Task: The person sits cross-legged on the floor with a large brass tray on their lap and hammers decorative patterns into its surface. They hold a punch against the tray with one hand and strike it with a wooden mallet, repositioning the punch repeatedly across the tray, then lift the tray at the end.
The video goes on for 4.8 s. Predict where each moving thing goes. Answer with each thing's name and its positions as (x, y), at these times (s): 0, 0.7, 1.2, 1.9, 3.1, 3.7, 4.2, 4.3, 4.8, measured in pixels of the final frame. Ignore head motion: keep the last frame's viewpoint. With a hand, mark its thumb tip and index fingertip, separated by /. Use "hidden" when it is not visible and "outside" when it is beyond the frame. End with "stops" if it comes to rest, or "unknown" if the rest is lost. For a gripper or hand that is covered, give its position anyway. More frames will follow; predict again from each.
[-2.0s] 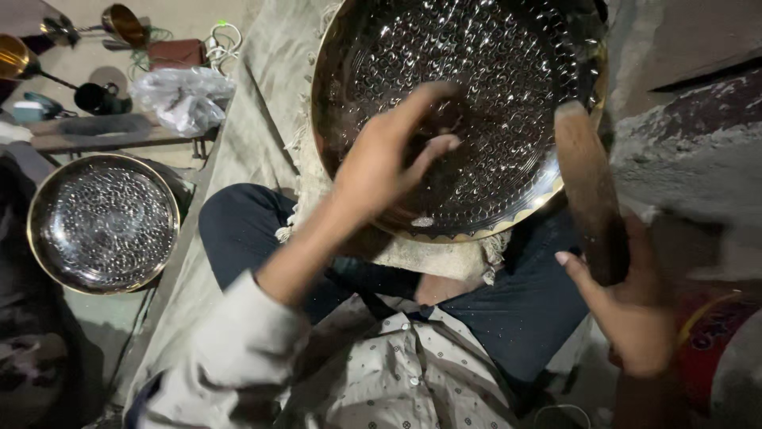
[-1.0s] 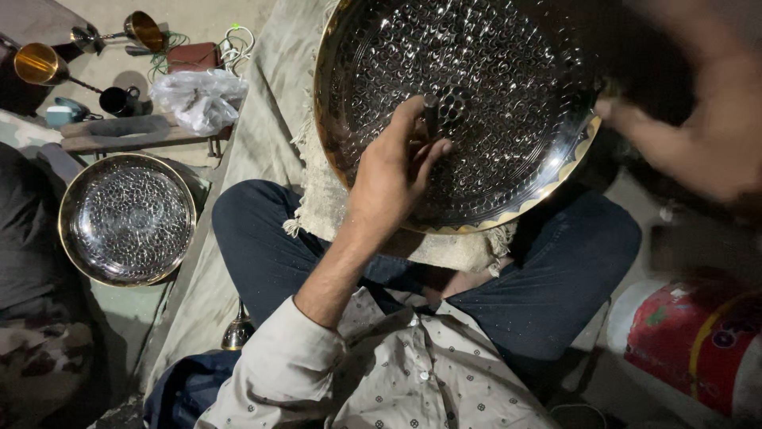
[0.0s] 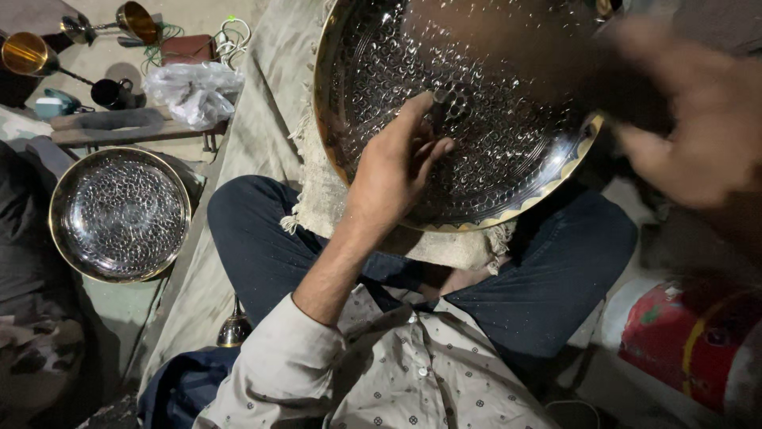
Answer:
wooden mallet stick: (554, 54) (541, 80) (537, 106) (570, 107) (621, 211) (621, 190) (598, 200) (568, 184) (604, 196)
small metal punch: (437, 110) (448, 110) (448, 122) (454, 116) (505, 144) (500, 132) (500, 140) (498, 140) (505, 140)
left hand: (447, 145)/(431, 104) (451, 141)/(445, 100) (444, 147)/(447, 97) (452, 147)/(449, 104) (483, 159)/(507, 134) (476, 151)/(499, 126) (476, 157)/(501, 135) (476, 157)/(499, 135) (481, 155)/(507, 132)
right hand: (622, 134)/(596, 49) (606, 118)/(587, 76) (610, 138)/(597, 88) (652, 145)/(641, 94) (544, 265)/(558, 256) (549, 215)/(578, 201) (547, 229)/(578, 211) (545, 226)/(567, 215) (549, 225)/(577, 207)

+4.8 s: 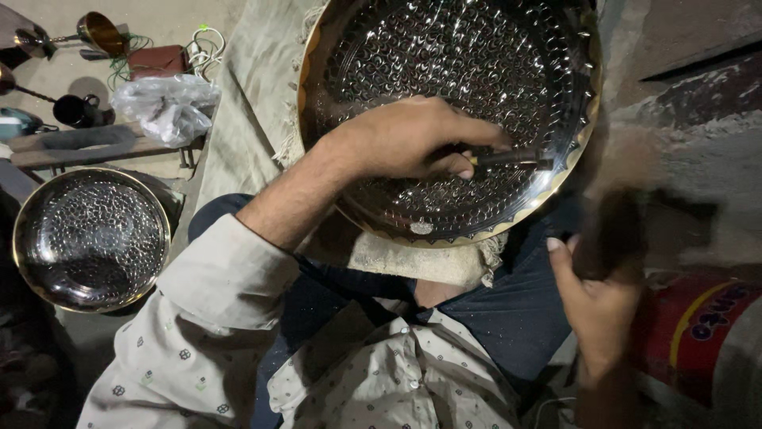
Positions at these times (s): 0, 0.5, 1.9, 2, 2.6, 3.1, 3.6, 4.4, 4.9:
wooden mallet stick: (619, 214) (584, 204) (605, 175) (579, 168) (675, 80) (550, 73) (540, 91) (563, 84) (715, 114)
small metal punch: (508, 157) (506, 161) (436, 111) (441, 119) (444, 130) (437, 125) (441, 126) (444, 118) (558, 120)
left hand: (481, 177)/(510, 148) (477, 176)/(507, 150) (452, 148)/(436, 94) (452, 151)/(438, 103) (461, 160)/(445, 114) (450, 157)/(433, 113) (451, 155)/(434, 106) (457, 151)/(440, 101) (561, 190)/(548, 109)
right hand: (557, 250)/(589, 228) (556, 247)/(574, 248) (563, 236)/(601, 202) (578, 222)/(611, 170) (648, 135)/(661, 69) (633, 153)/(628, 67) (622, 144)/(609, 58) (669, 138)/(651, 60) outside

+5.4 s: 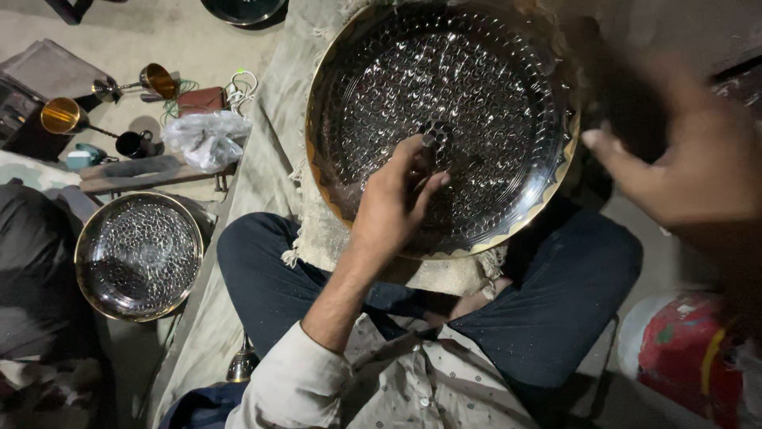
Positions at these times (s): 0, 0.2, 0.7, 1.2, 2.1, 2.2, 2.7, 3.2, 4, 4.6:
wooden mallet stick: (607, 77) (527, 97) (515, 112) (511, 130) (554, 109) (535, 123) (575, 166) (661, 147) (605, 144) (601, 151)
small metal punch: (427, 150) (426, 152) (427, 151) (427, 158) (430, 153) (431, 154) (431, 143) (454, 165) stops
left hand: (441, 178)/(422, 140) (441, 177)/(424, 147) (439, 179)/(424, 140) (440, 178)/(425, 136) (443, 180)/(427, 139) (444, 183)/(430, 144) (448, 174)/(441, 128) (450, 193)/(458, 148) stops
right hand: (587, 152)/(599, 86) (583, 164)/(576, 92) (591, 179)/(569, 96) (597, 173)/(583, 94) (615, 163)/(599, 101) (599, 169)/(590, 107) (616, 230)/(633, 160) (574, 212)/(601, 187) (572, 202)/(593, 150) (565, 199)/(591, 165)

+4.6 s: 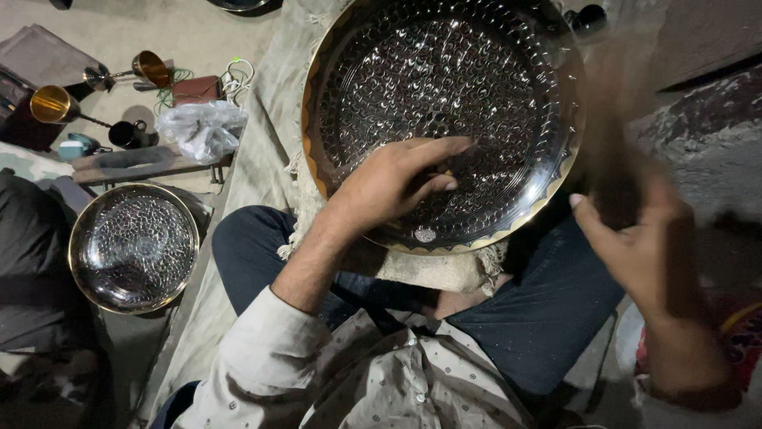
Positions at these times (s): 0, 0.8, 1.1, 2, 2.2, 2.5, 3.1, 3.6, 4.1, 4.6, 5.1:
wooden mallet stick: (613, 143) (630, 166) (646, 178) (660, 140) (638, 189) (699, 207) (638, 150) (569, 167) (661, 154) (598, 176) (615, 202)
small metal punch: (462, 157) (462, 159) (467, 164) (467, 156) (484, 172) (486, 168) (485, 167) (489, 168) (491, 168) (494, 170) (492, 175)
left hand: (455, 186)/(469, 140) (453, 189)/(468, 143) (456, 191)/(473, 149) (472, 189)/(481, 137) (475, 196)/(491, 152) (478, 194)/(494, 147) (476, 191)/(489, 148) (476, 192)/(495, 148) (475, 190)/(496, 147) (477, 191)/(499, 150) (474, 197)/(499, 158)
right hand: (573, 193)/(602, 157) (597, 209)/(630, 175) (589, 215)/(615, 187) (567, 224)/(616, 197) (571, 254)/(603, 236) (579, 226)/(616, 206) (584, 218)/(619, 176) (586, 216)/(609, 187) (586, 217)/(608, 194) (593, 232)/(611, 209) (600, 246)/(625, 226)

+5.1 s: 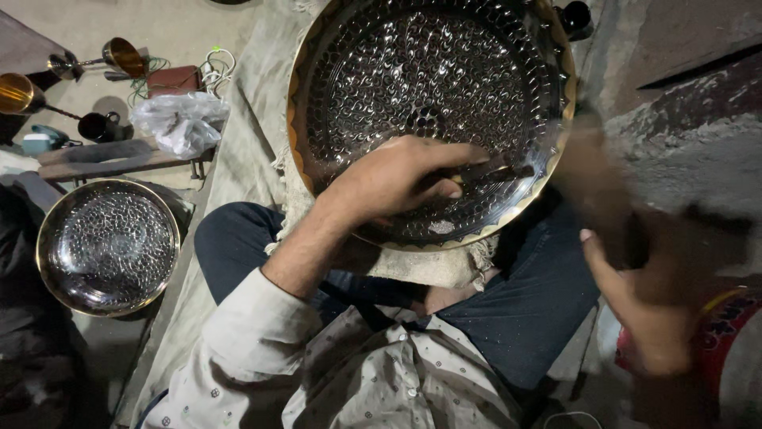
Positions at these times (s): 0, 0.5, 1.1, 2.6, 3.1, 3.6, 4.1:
large engraved black and brass tray: (431, 108) (431, 108) (432, 108) (432, 82) (437, 74) stops
wooden mallet stick: (599, 197) (621, 198) outside (698, 35) (631, 105) (674, 24) outside
small metal punch: (481, 169) (389, 94) outside (265, 24) (274, 34) (259, 13) (251, 27)
frayed rope strap: hidden hidden (437, 66) (437, 66) (437, 66) (437, 66) (436, 20)
left hand: (463, 191)/(487, 152) (414, 126)/(412, 75) (306, 5)/outside (290, 27)/(281, 23) (278, 50)/(277, 20) (273, 29)/(277, 8) (265, 42)/(275, 30)
right hand: (584, 239)/(608, 220) (575, 252)/(595, 244) (549, 48)/outside (554, 108)/(605, 81) (530, 160)/(585, 130) (560, 110)/(603, 72) (570, 85)/(589, 22)

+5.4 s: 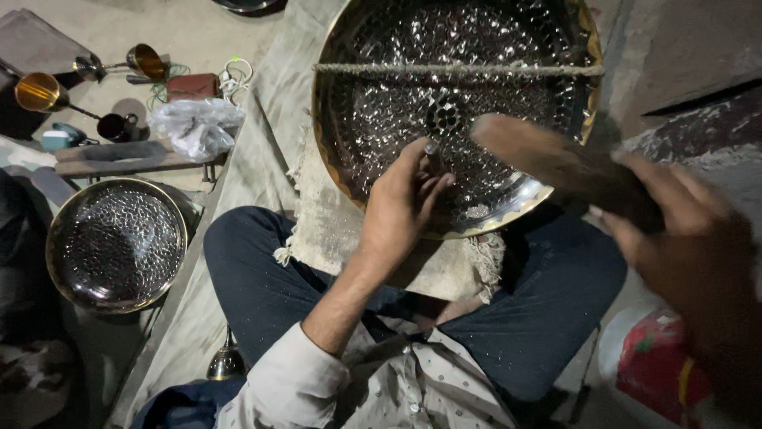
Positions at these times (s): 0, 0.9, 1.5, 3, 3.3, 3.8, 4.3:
wooden mallet stick: (571, 170) (536, 90) (520, 131) (527, 129) (556, 105) (542, 98) (521, 87)
small metal punch: (430, 160) (433, 155) (435, 161) (422, 164) (410, 154) (421, 145) (423, 143)
left hand: (446, 178)/(428, 141) (446, 179)/(429, 139) (446, 182)/(435, 140) (445, 175)/(428, 150) (439, 171)/(410, 135) (442, 167)/(413, 126) (448, 165)/(417, 126)
right hand: (609, 220)/(627, 162) (610, 165)/(579, 83) (612, 172)/(593, 96) (646, 149)/(612, 91) (620, 156)/(627, 103) (607, 123)/(583, 63) (593, 117)/(550, 52)

